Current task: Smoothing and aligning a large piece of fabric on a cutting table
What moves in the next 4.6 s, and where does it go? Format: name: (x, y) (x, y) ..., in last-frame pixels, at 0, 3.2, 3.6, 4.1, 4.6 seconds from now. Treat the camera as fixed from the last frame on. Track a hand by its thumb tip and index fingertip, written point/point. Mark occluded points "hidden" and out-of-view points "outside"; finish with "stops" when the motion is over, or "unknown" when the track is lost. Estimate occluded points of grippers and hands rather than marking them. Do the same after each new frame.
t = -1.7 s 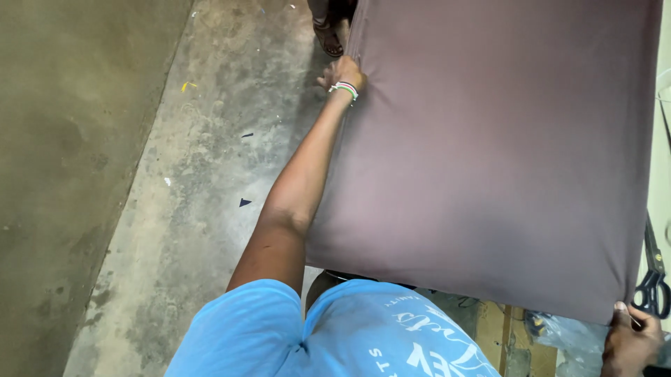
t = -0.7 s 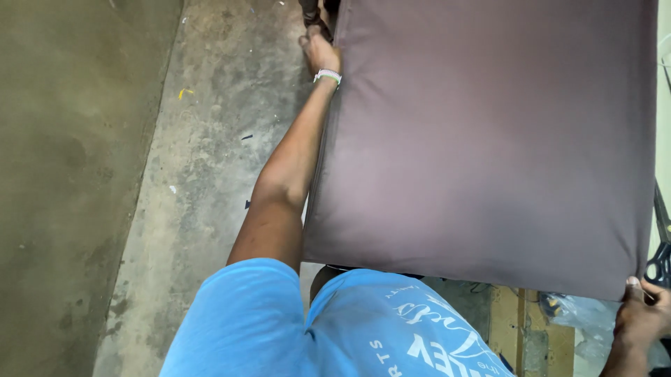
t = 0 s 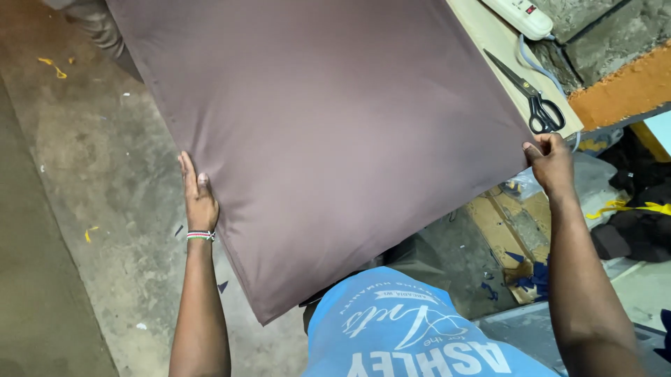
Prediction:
mauve fabric sheet: (330, 126) (331, 90) (356, 63) (363, 81) (340, 96)
left hand: (200, 174)/(183, 155) (529, 153)/(533, 138) (564, 151)/(553, 140) (263, 209)/(243, 219) (224, 261)/(223, 267)

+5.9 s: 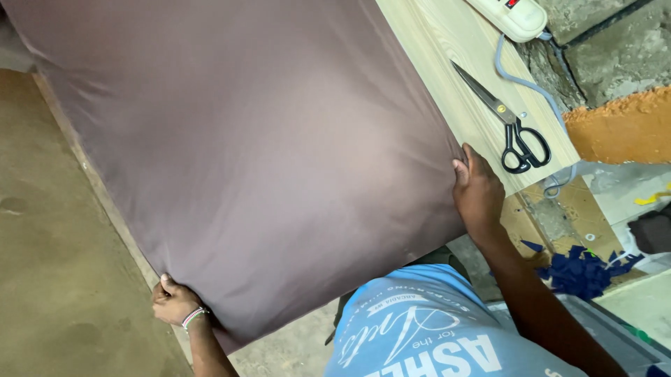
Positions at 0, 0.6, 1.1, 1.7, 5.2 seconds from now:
mauve fabric sheet: (252, 157) (332, 209) (316, 196) (329, 194) (357, 92)
left hand: (163, 276)/(167, 278) (193, 308)/(171, 313) (197, 305)/(203, 298) (195, 311)/(205, 299) unknown
right hand: (455, 163)/(466, 145) (446, 160)/(446, 149) (462, 156)/(461, 157) (476, 141)/(477, 145) (472, 98)/(484, 122)

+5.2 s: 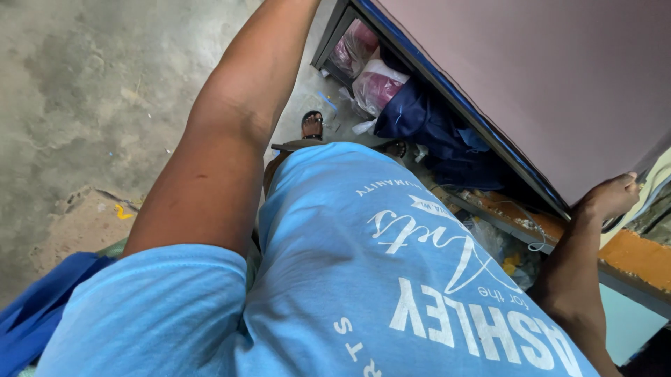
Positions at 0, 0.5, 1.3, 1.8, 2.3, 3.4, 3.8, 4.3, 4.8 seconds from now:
mauve fabric sheet: (556, 68) (519, 38) outside stops
right hand: (638, 175)/(622, 193) (619, 170)/(601, 189) (388, 147)/(383, 141) (355, 122)/(356, 113) (232, 5)/(240, 0) outside outside outside (202, 37)/(213, 36)

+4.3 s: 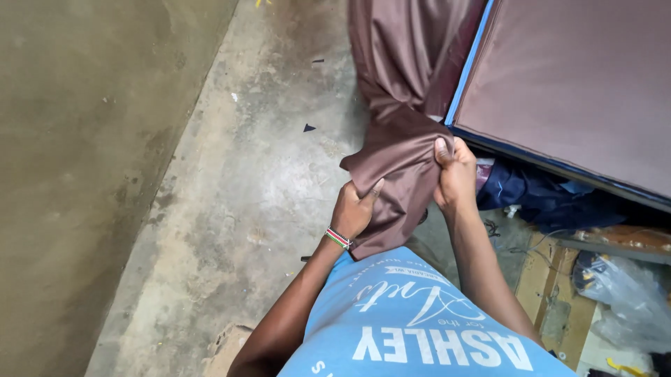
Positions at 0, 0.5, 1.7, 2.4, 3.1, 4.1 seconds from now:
mauve fabric sheet: (401, 110) (362, 113) (441, 44) (460, 20) (465, 32) (445, 57)
left hand: (381, 181)/(379, 187) (322, 156)/(330, 156) (339, 108)/(349, 110) (416, 133)/(412, 142) (435, 144)/(432, 155) (426, 158)/(431, 162)
right hand: (439, 139)/(438, 145) (420, 193)/(415, 188) (522, 140)/(513, 143) (478, 143)/(482, 146) (439, 166)/(443, 164) (436, 175)/(439, 168)

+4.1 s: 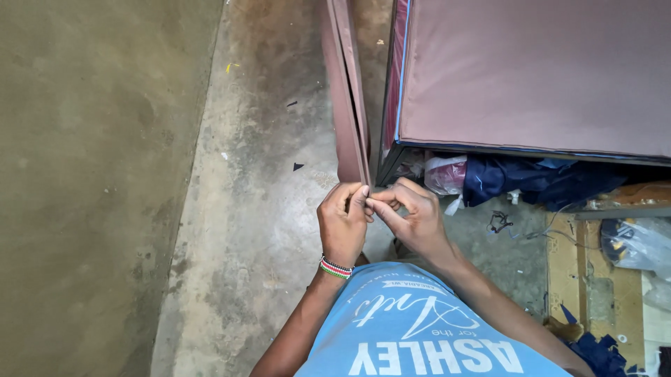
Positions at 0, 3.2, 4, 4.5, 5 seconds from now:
mauve fabric sheet: (348, 99) (287, 59) (542, 23) (570, 31) (563, 35)
left hand: (362, 187)/(369, 189) (78, 172)/(77, 179) (336, 141)/(337, 140) (376, 109)/(379, 113) (380, 113)/(379, 113)
right hand: (371, 201)/(371, 196) (522, 138)/(527, 142) outside outside outside

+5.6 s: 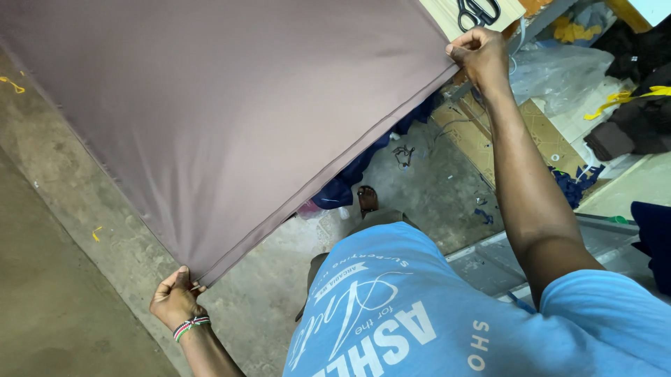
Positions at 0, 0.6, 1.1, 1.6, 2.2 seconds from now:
mauve fabric sheet: (231, 105) (234, 112) (246, 122) (241, 118) (223, 85)
left hand: (184, 268)/(183, 272) (190, 274)/(188, 277) (192, 275)/(190, 278) (174, 243)/(155, 249) (375, 144)/(368, 98)

